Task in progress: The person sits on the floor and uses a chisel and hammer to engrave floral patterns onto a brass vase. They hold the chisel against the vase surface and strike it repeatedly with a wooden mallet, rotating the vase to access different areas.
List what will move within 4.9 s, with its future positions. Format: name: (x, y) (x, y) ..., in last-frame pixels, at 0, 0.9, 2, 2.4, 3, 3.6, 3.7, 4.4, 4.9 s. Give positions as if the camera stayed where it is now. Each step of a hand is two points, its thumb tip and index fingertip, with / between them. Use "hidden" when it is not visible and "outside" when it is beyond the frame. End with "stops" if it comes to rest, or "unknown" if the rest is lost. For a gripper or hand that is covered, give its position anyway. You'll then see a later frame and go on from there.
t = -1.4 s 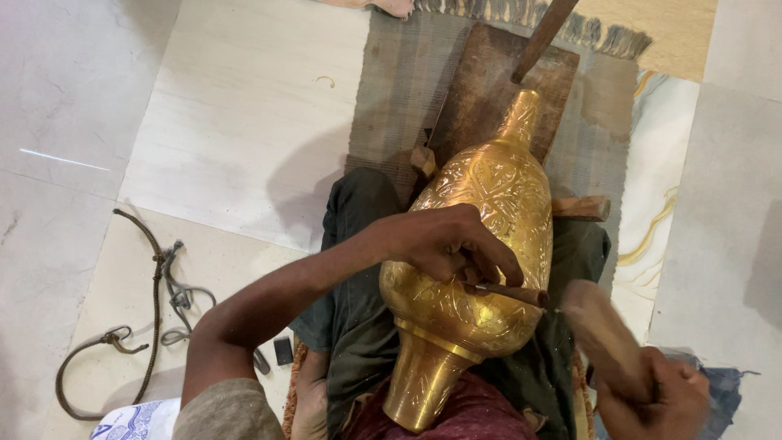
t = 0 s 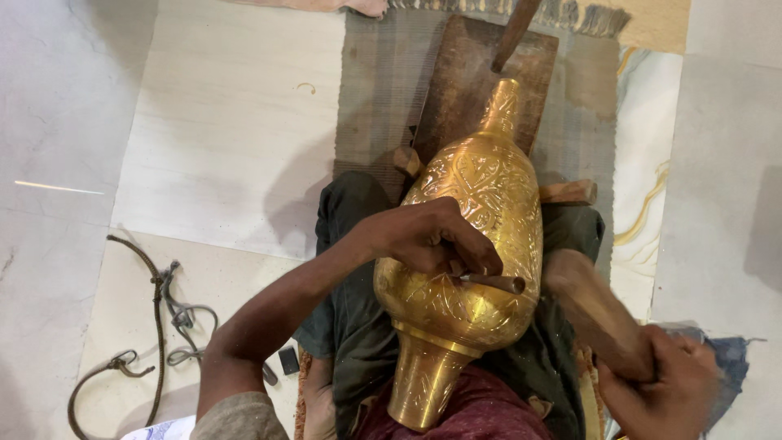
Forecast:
metal chisel: (491, 281) (299, 249) (485, 321) (458, 349) (462, 346) (479, 333) (483, 325) (490, 321) (491, 322)
wooden mallet stick: (601, 318) (556, 315) (545, 305) (549, 323) (516, 307) (554, 316) (546, 297) (563, 305) (560, 309)
engraved brass vase: (464, 238) (449, 243) (444, 240) (444, 233) (446, 232) (455, 236) (457, 236) (462, 239) (463, 241)
left hand: (453, 267)/(501, 268) (321, 257)/(301, 242) (468, 327)/(491, 297) (455, 321)/(460, 301) (455, 325)/(470, 303) (476, 326)/(496, 299) (480, 325)/(496, 300) (469, 326)/(499, 295) (467, 329)/(500, 300)
right hand: (603, 359)/(619, 327) (496, 385)/(507, 360) (597, 384)/(607, 324) (648, 410)/(613, 320) (638, 397)/(595, 309) (634, 399)/(612, 309) (634, 391)/(616, 304) (635, 395)/(639, 316) (619, 373)/(619, 295)

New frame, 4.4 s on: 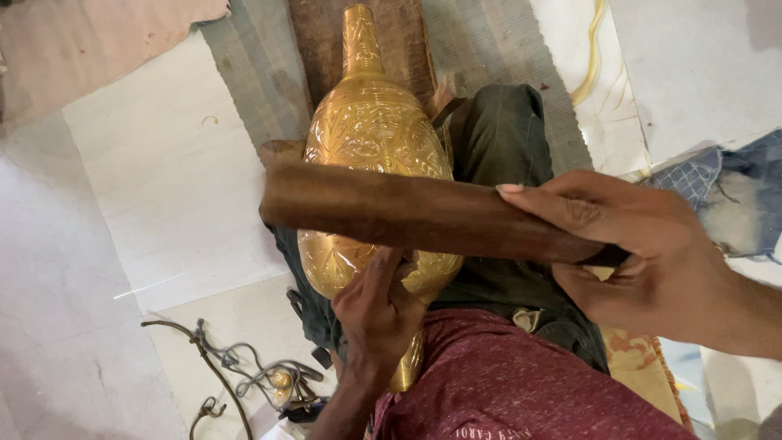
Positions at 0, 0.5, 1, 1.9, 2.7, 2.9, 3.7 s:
metal chisel: (404, 260) (409, 260) (417, 252) hidden (430, 258) (414, 252) (340, 226)
wooden mallet stick: (440, 218) (440, 223) (452, 216) (487, 245) (521, 249) (502, 250) (685, 234)
left hand: (392, 273)/(398, 233) (392, 277)/(405, 235) (394, 281)/(411, 235) (394, 288)/(423, 244) (394, 288)/(430, 251) (395, 288)/(431, 251) (364, 253)/(346, 221)
right hand: (560, 272)/(506, 195) (535, 258)/(482, 182) (553, 256)/(519, 196) (573, 280)/(551, 213) (570, 296)/(580, 238) (572, 290)/(589, 239) (566, 285)/(595, 222)

